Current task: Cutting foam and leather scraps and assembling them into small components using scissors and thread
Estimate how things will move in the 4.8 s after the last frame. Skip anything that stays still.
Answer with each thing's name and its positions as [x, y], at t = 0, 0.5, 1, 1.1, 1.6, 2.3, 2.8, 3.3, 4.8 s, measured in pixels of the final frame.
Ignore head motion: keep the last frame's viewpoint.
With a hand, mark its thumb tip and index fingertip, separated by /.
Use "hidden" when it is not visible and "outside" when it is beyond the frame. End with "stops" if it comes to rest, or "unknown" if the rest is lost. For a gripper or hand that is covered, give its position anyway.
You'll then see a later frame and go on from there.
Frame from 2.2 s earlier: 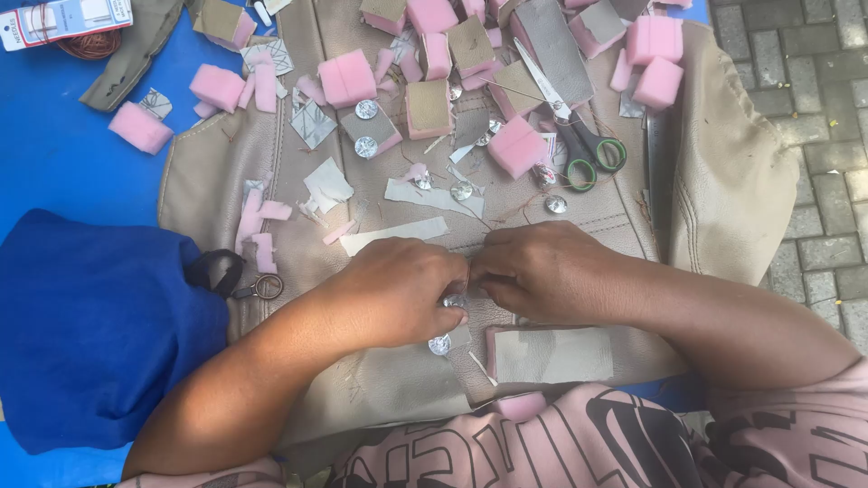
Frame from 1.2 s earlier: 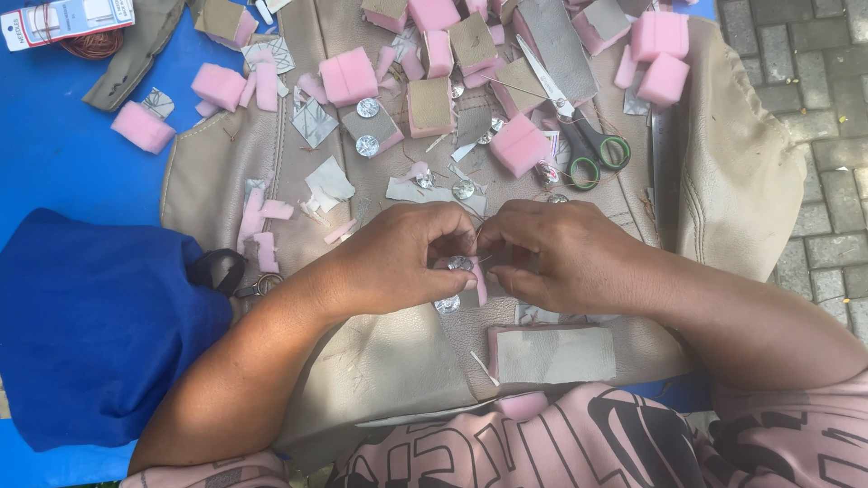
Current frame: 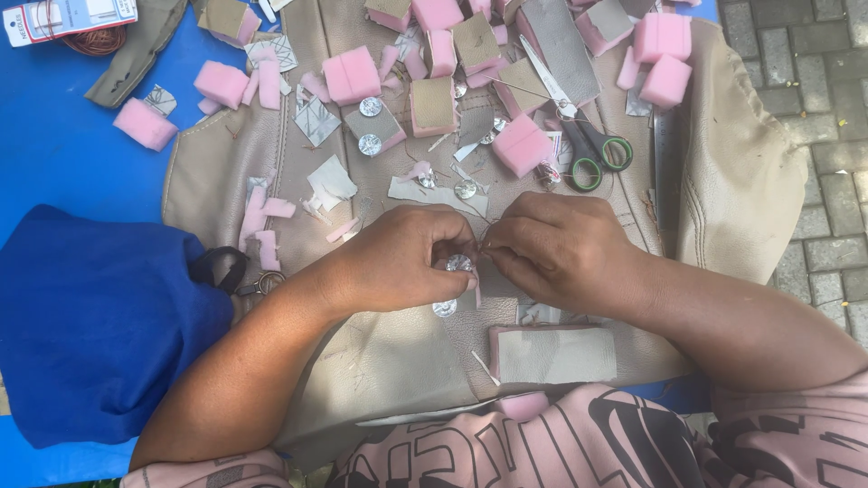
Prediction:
small leather-topped foam block with two silver buttons: [458, 282] [486, 277] [494, 265] [498, 257] [492, 213] [491, 225] [496, 234] [483, 212] [490, 193]
left hand: [463, 271]/[466, 258] [473, 257]/[471, 269] [484, 242]/[486, 245] [478, 235]/[485, 240] [472, 225]/[486, 220] [479, 225]/[487, 179] [478, 232]/[489, 156] [466, 209]/[471, 146] [460, 223]/[458, 229]
right hand: [488, 241]/[492, 245] [492, 250]/[494, 255] [493, 238]/[492, 234] [494, 233]/[494, 228] [500, 211]/[502, 210] [493, 223]/[492, 225] [496, 220]/[499, 210] [493, 213]/[490, 217] [530, 159]/[518, 159]

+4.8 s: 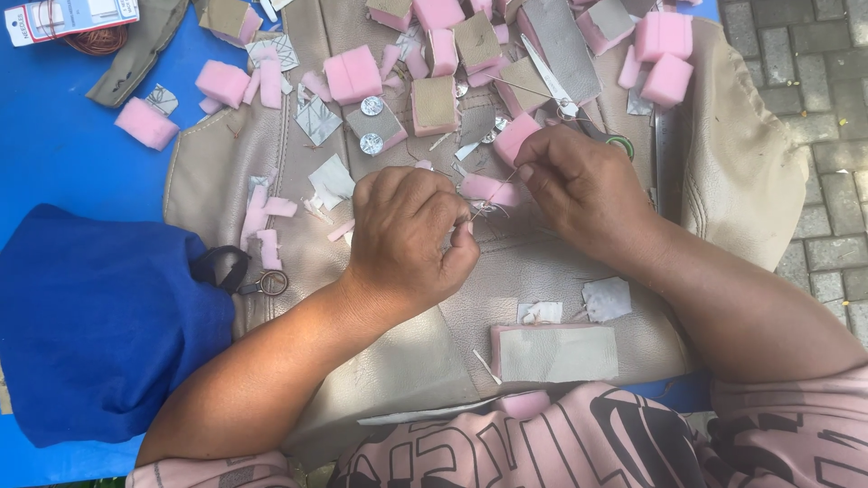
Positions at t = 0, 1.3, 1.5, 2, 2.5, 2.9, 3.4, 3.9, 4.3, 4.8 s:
small leather-topped foam block with two silver buttons: [488, 192] [500, 225] [502, 244] [481, 234] [490, 239] [486, 235] [484, 237] [476, 227] [472, 216] [473, 199]
left hand: [459, 223]/[456, 228] [490, 221]/[489, 230] [495, 226]/[495, 230] [477, 205]/[483, 234] [468, 227]/[467, 154] [467, 227]/[465, 142] [465, 217]/[472, 153] [480, 222]/[479, 216] [481, 216]/[476, 214] [448, 203]/[446, 222]
right hand: [529, 159]/[516, 159] [503, 182]/[498, 182] [502, 167]/[496, 169] [485, 216]/[493, 214] [495, 207]/[498, 218] [489, 223]/[486, 226] [491, 213]/[482, 217] [498, 215]/[491, 219] [497, 215]/[488, 214] [519, 181]/[499, 188]

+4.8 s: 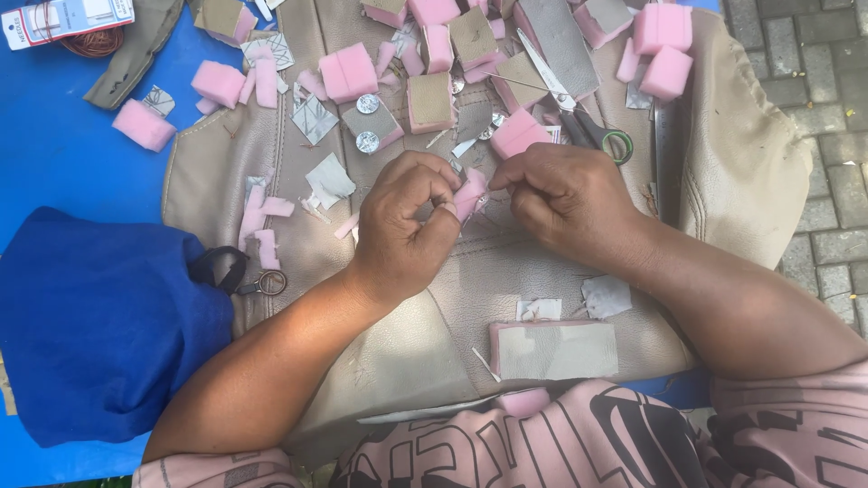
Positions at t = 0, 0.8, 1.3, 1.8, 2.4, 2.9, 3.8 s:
small leather-topped foam block with two silver buttons: [468, 197] [464, 231] [465, 225] [457, 203] [465, 200] [467, 205] [470, 190]
left hand: [443, 201]/[441, 220] [459, 188]/[451, 163] [460, 231]/[465, 162] [460, 205]/[453, 159] [477, 219]/[467, 155] [474, 223]/[461, 170] [466, 215]/[458, 149]
right hand: [515, 177]/[495, 185] [492, 197]/[481, 195] [499, 171]/[499, 144] [467, 243]/[476, 196] [489, 224]/[484, 195] [515, 213]/[484, 191] [496, 213]/[489, 166]

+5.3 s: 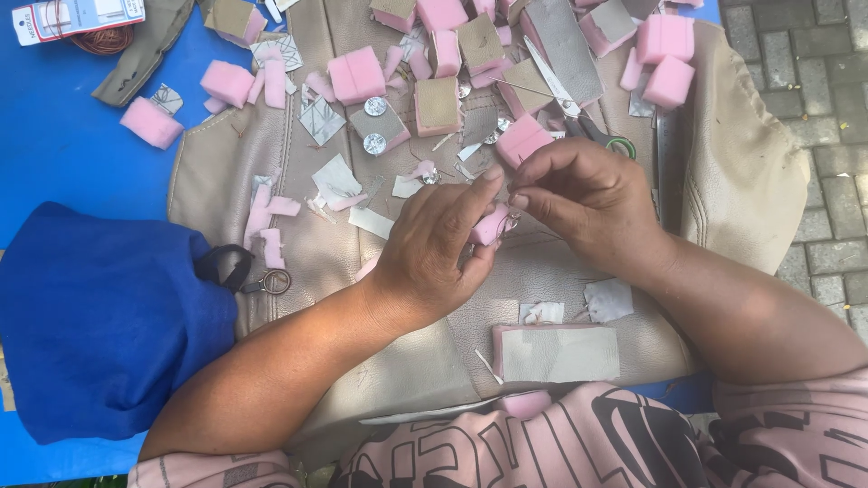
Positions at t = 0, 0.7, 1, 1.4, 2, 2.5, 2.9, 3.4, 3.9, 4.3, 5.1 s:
small leather-topped foam block with two silver buttons: [491, 225] [483, 230] [487, 222] [491, 214] [486, 228] [465, 215] [439, 162] [433, 126] [460, 116] [464, 130] [471, 191]
black and green scissors: [576, 117] [576, 117] [576, 117] [576, 117] [576, 117] [576, 119] [556, 142] [569, 195] [509, 218] [512, 215] [490, 211]
left hand: [485, 231]/[494, 173] [475, 230]/[491, 175] [478, 229]/[499, 173] [474, 219]/[489, 198] [490, 227]/[487, 234] [448, 182]/[452, 193] [402, 143]/[408, 143] [379, 128]/[380, 120] [399, 150]/[401, 137] [420, 167]/[425, 158] [430, 181]/[444, 186]
right hand: [514, 195]/[520, 179] [506, 221]/[501, 227] [520, 197]/[526, 182] [513, 210]/[522, 190] [493, 233]/[503, 229] [598, 174]/[636, 168] [605, 169]/[612, 144] [642, 237]/[647, 210] [558, 279]/[555, 277] [548, 278]/[544, 271] [537, 266]/[519, 289]

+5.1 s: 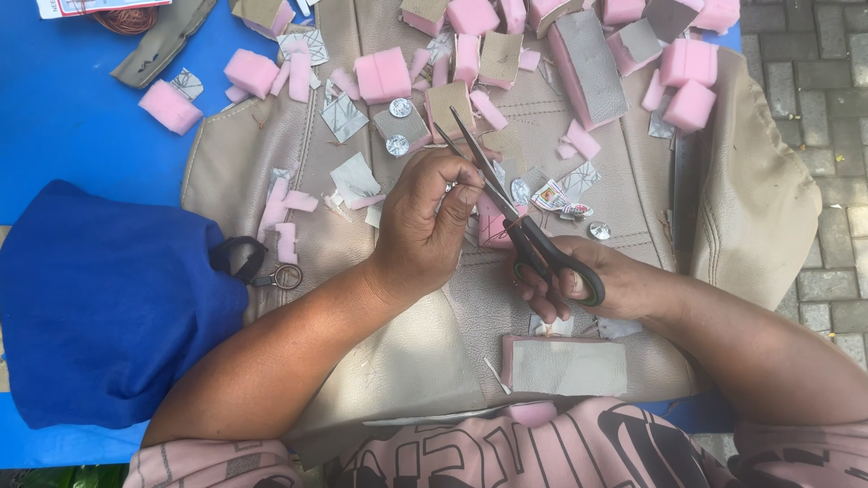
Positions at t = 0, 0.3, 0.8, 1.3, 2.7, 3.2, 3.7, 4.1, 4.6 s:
small leather-topped foam block with two silver buttons: [491, 197] [494, 196] [561, 216] [505, 214] [394, 129] [386, 164] [377, 167] stops
black and green scissors: [515, 218] [545, 219] [584, 149] [558, 184] [545, 200] stops
sewing needle with thread: hidden hidden hidden hidden [545, 205] [540, 210] [539, 223] [610, 216] [636, 195]
left hand: [461, 184]/[474, 190] [446, 174]/[461, 181] [491, 223]/[500, 206] [522, 234]/[518, 182] [384, 105]/[376, 98] [378, 143]/[360, 136] [367, 95]/[358, 112] [507, 183]/[506, 143] [577, 239]/[582, 251]
right hand: [560, 276]/[535, 297] [597, 288]/[551, 294] [587, 211]/[623, 197] [576, 222]/[594, 196] [580, 205]/[564, 201] [576, 207]/[561, 206] [600, 202]/[578, 193] [599, 222]/[607, 221] [676, 181]/[666, 170]

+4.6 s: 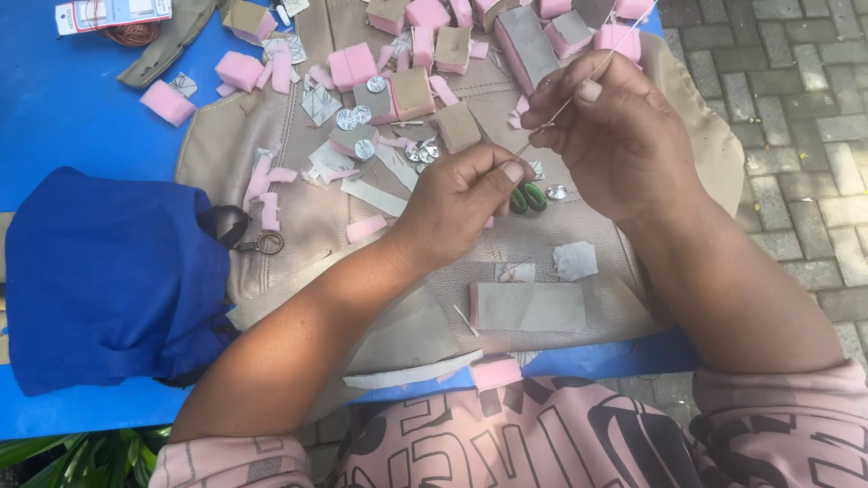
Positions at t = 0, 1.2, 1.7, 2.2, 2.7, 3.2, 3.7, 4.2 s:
pink foam cube: [466, 206] [466, 206] [466, 206] [466, 206] [466, 206] [485, 216] [471, 184] [466, 198]
sewing needle with thread: [553, 117] [541, 79] [535, 72] [500, 88] stops
silver button: [425, 168] [425, 168] [425, 168] [426, 134] [439, 155] [445, 160] [453, 166] [460, 171]
left hand: [516, 168]/[525, 184] [460, 172]/[465, 190] [416, 125]/[422, 111] [427, 145]/[435, 122] [422, 149]/[444, 104] [483, 227]/[494, 198] [485, 199]/[488, 178] [473, 185]/[484, 157]
right hand: [580, 96]/[573, 90] [537, 99]/[545, 109] [550, 110]/[550, 70] [493, 134]/[490, 119] [474, 166]/[461, 139] [495, 163]/[501, 135] [519, 104]/[518, 103] [492, 319]/[481, 276]

